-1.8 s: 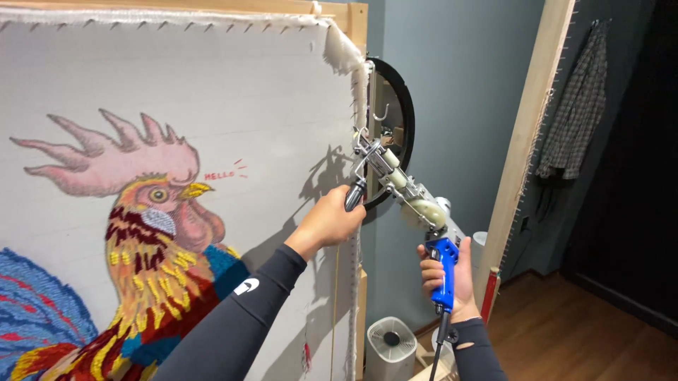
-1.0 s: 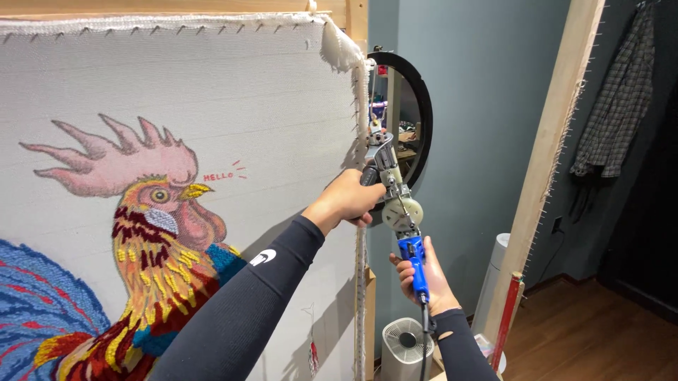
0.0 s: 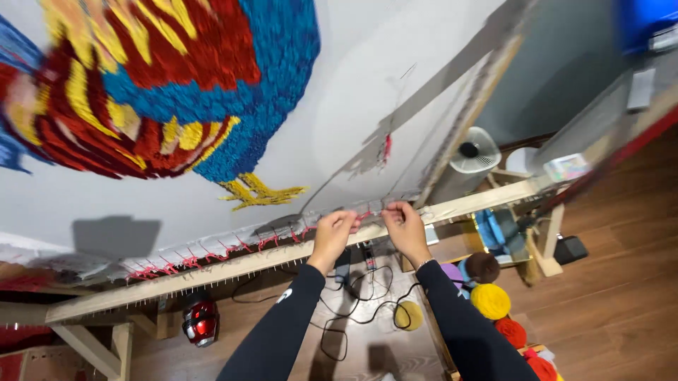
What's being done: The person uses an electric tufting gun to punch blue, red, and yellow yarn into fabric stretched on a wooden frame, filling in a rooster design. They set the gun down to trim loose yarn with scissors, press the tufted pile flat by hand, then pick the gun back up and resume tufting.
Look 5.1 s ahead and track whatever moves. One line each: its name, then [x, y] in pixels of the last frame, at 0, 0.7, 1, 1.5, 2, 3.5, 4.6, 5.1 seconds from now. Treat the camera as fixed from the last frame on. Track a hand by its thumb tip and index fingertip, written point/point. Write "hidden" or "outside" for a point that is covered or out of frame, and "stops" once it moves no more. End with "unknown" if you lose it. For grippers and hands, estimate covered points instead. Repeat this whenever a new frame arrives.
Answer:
silver metal scissors: hidden hidden hidden [392, 226] [341, 182] [222, 154] stops
left hand: [353, 212]/[358, 216] [332, 225]/[336, 225] [334, 223]/[338, 224] [370, 228]/[371, 216] [243, 180]/[252, 179] [179, 128]/[161, 93] stops
right hand: [386, 210]/[391, 204] [417, 211]/[414, 206] [410, 209]/[410, 201] [407, 220]/[409, 209] [312, 174]/[307, 158] [186, 126]/[183, 118] stops

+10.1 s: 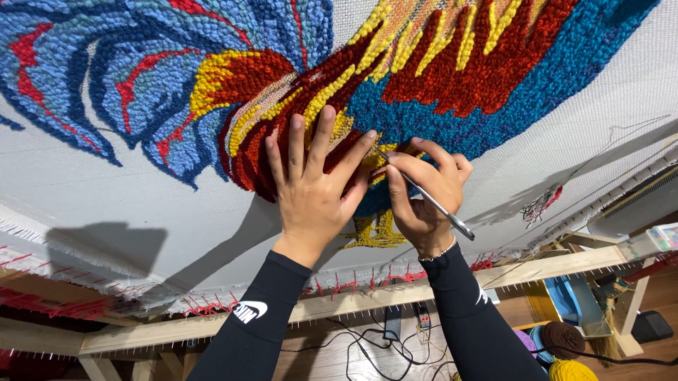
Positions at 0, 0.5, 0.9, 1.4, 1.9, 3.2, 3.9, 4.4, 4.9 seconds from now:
silver metal scissors: [429, 197] [423, 192] [427, 190] [429, 192] [430, 194] [428, 193] [425, 190] [415, 206] [398, 199]
left hand: [363, 171]/[373, 134] [361, 172]/[374, 134] [363, 170]/[374, 133] [362, 171]/[375, 133] [360, 171]/[374, 134] [361, 172]/[374, 134] [359, 172]/[371, 133] [353, 170]/[359, 133] [347, 170]/[352, 132]
right hand: [390, 166]/[392, 160] [385, 160]/[387, 153] [387, 160]/[390, 154] [390, 163]/[393, 155] [392, 163]/[395, 157] [390, 163]/[394, 156] [387, 159]/[389, 153] [378, 174]/[381, 167] [362, 166]/[363, 158]

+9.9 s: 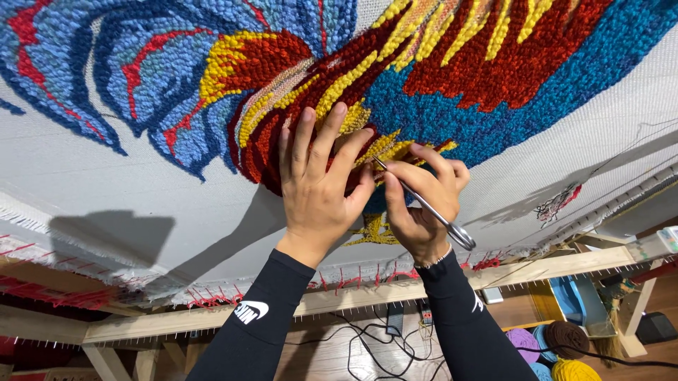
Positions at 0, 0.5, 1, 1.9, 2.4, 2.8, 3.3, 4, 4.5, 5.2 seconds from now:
silver metal scissors: [425, 203] [417, 205] [417, 204] [412, 198] [412, 204] [418, 207] [421, 204] [420, 206] [447, 221] [439, 205]
left hand: [366, 165]/[366, 132] [359, 167]/[368, 132] [356, 164]/[366, 130] [353, 159]/[366, 127] [352, 163]/[367, 127] [357, 165]/[367, 130] [365, 160]/[368, 132] [365, 155]/[365, 134] [374, 163]/[369, 139] [378, 161]/[366, 139]
right hand: [386, 173]/[387, 167] [379, 176]/[381, 170] [379, 176]/[381, 172] [373, 169]/[373, 162] [375, 175]/[377, 170] [379, 178]/[380, 172] [385, 171]/[387, 168] [386, 176]/[387, 170] [410, 184]/[414, 181] [405, 171]/[407, 167]

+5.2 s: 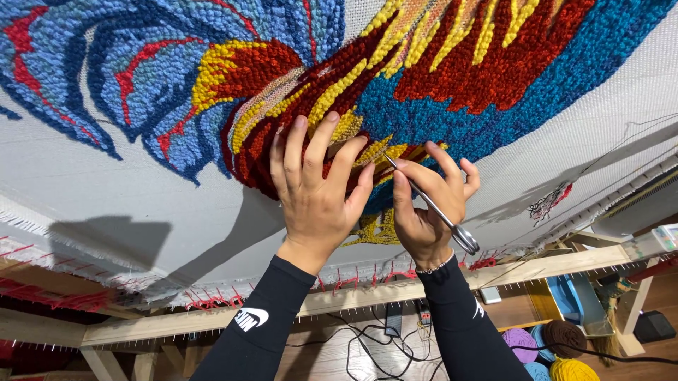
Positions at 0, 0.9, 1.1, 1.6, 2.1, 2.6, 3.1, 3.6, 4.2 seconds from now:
silver metal scissors: [431, 204] [429, 197] [426, 198] [437, 208] [429, 203] [440, 215] [454, 214] [475, 224] [497, 226]
left hand: [371, 162]/[359, 141] [374, 172]/[382, 138] [374, 173]/[382, 140] [373, 175]/[380, 136] [372, 179]/[379, 139] [371, 178]/[372, 139] [365, 206]/[348, 156] [368, 204]/[361, 156] [369, 226]/[344, 178]
right hand: [397, 172]/[400, 168] [391, 166]/[395, 161] [391, 166]/[395, 161] [399, 174]/[403, 170] [392, 169]/[395, 163] [404, 180]/[405, 176] [419, 184]/[420, 179] [439, 195]/[439, 189] [458, 195]/[453, 188]

